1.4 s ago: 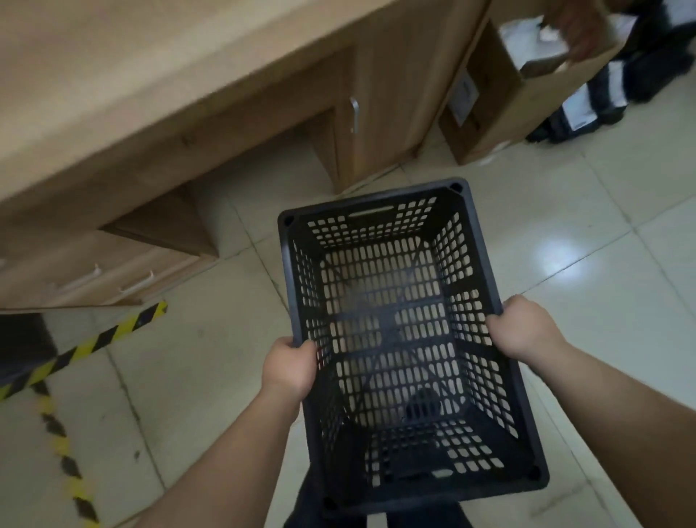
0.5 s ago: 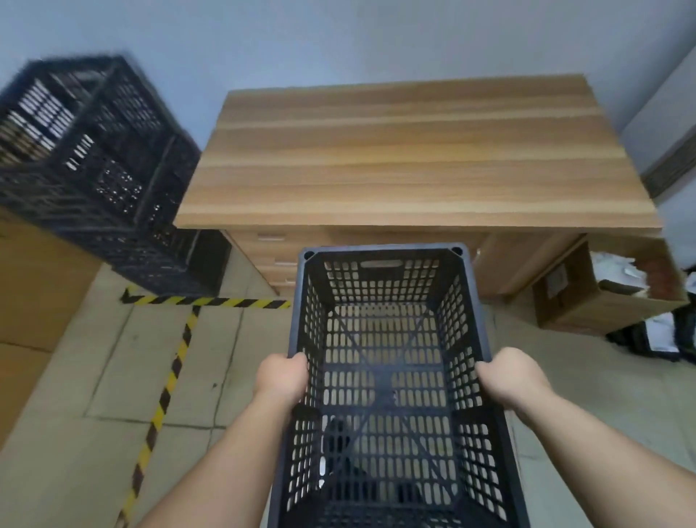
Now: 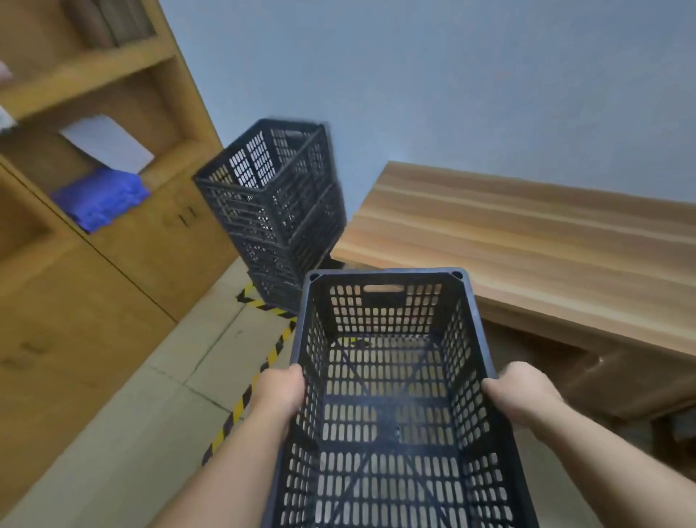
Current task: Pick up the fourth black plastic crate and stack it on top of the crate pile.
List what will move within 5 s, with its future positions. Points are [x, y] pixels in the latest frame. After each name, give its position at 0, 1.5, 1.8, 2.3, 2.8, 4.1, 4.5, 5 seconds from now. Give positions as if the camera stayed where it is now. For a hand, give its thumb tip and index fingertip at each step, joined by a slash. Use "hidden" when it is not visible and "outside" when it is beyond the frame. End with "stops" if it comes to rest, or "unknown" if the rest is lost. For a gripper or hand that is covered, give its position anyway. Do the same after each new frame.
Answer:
black plastic crate: [391, 414] [200, 151] [193, 126] [213, 96] [224, 90] [226, 98] stops
left hand: [295, 369]/[298, 389] [123, 104]/[120, 111] [129, 72]/[131, 81] [164, 58]/[163, 62] [187, 61]/[192, 61] [191, 65]/[194, 64] [188, 65]/[191, 68] [195, 62]/[196, 61]
right hand: [480, 381]/[493, 398] [263, 85]/[264, 88] [249, 66]/[252, 73] [260, 50]/[260, 52] [266, 56]/[267, 60] [274, 66]/[278, 78] [270, 65]/[275, 80] [275, 65]/[282, 79]

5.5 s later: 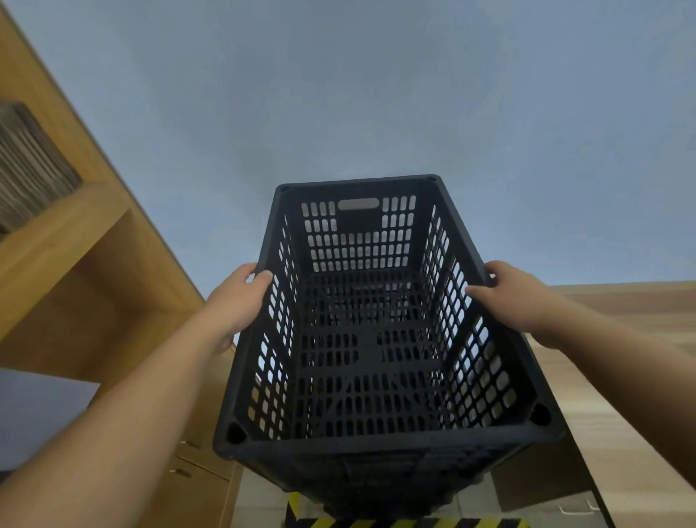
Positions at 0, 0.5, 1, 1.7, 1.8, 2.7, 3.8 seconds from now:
black plastic crate: [372, 327] [368, 332] [389, 327] [422, 339] [424, 340] [406, 333] [412, 328]
black plastic crate: [381, 474] [368, 476] [384, 471] [451, 470] [452, 468] [358, 433] [370, 438]
left hand: [269, 269]/[268, 269] [278, 289]/[286, 289] [294, 300]/[306, 294] [334, 339]/[324, 313] [337, 340]/[321, 315] [281, 246]/[267, 224] [295, 250]/[278, 225]
right hand: [466, 285]/[473, 278] [504, 349]/[497, 320] [526, 327]/[512, 292] [551, 294]/[523, 269] [551, 293]/[520, 264] [525, 361]/[571, 333] [572, 356]/[586, 320]

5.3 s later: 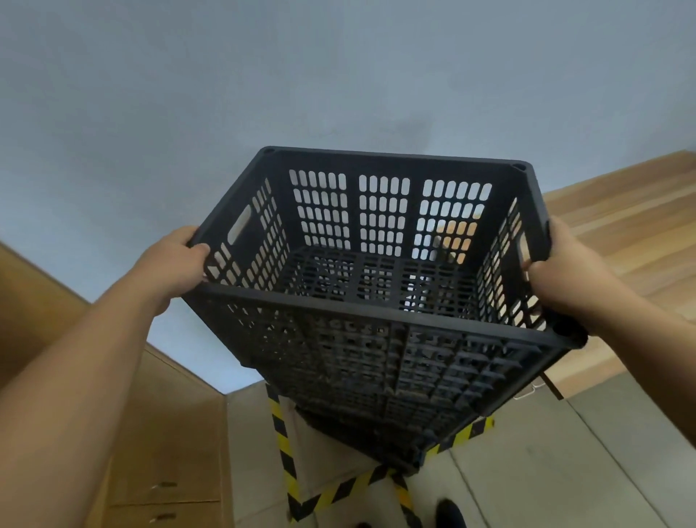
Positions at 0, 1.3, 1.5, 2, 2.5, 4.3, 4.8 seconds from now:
black plastic crate: [375, 278] [376, 253] [380, 252] [395, 248] [386, 252] hidden [366, 250]
black plastic crate: [364, 397] [409, 373] [415, 371] [432, 368] [415, 366] hidden [393, 360]
black plastic crate: [364, 427] [417, 399] [423, 394] [438, 395] [422, 393] hidden [397, 380]
black plastic crate: [361, 446] [424, 422] [431, 416] [449, 417] [431, 413] hidden [402, 394]
left hand: [206, 244]/[210, 235] [209, 296]/[206, 285] [219, 302]/[215, 291] [250, 297]/[234, 288] [249, 313]/[280, 315] unknown
right hand: [537, 268]/[534, 236] [494, 192]/[484, 170] [492, 183]/[476, 162] [500, 183]/[494, 171] [521, 215]/[499, 222] unknown

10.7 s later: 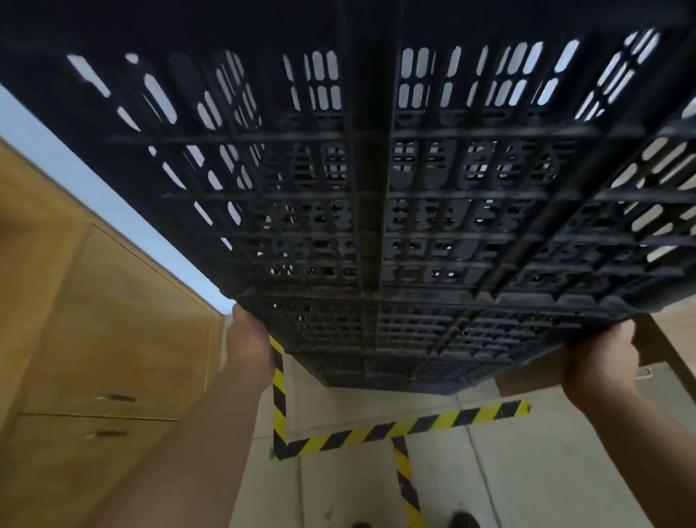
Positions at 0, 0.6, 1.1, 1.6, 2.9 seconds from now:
black plastic crate: [375, 142] [449, 68] [493, 41] outside outside
black plastic crate: [408, 327] [413, 326] [433, 315] [475, 289] [521, 311]
black plastic crate: [397, 365] [404, 368] [427, 370] [469, 344] [535, 395]
black plastic crate: [394, 382] [400, 390] [428, 398] [472, 372] [551, 448]
left hand: [245, 299]/[271, 298] [185, 227]/[231, 238] [133, 189]/[204, 188] [176, 218]/[234, 195] [245, 272]/[269, 274]
right hand: [585, 333]/[597, 326] outside/[657, 261] outside outside outside

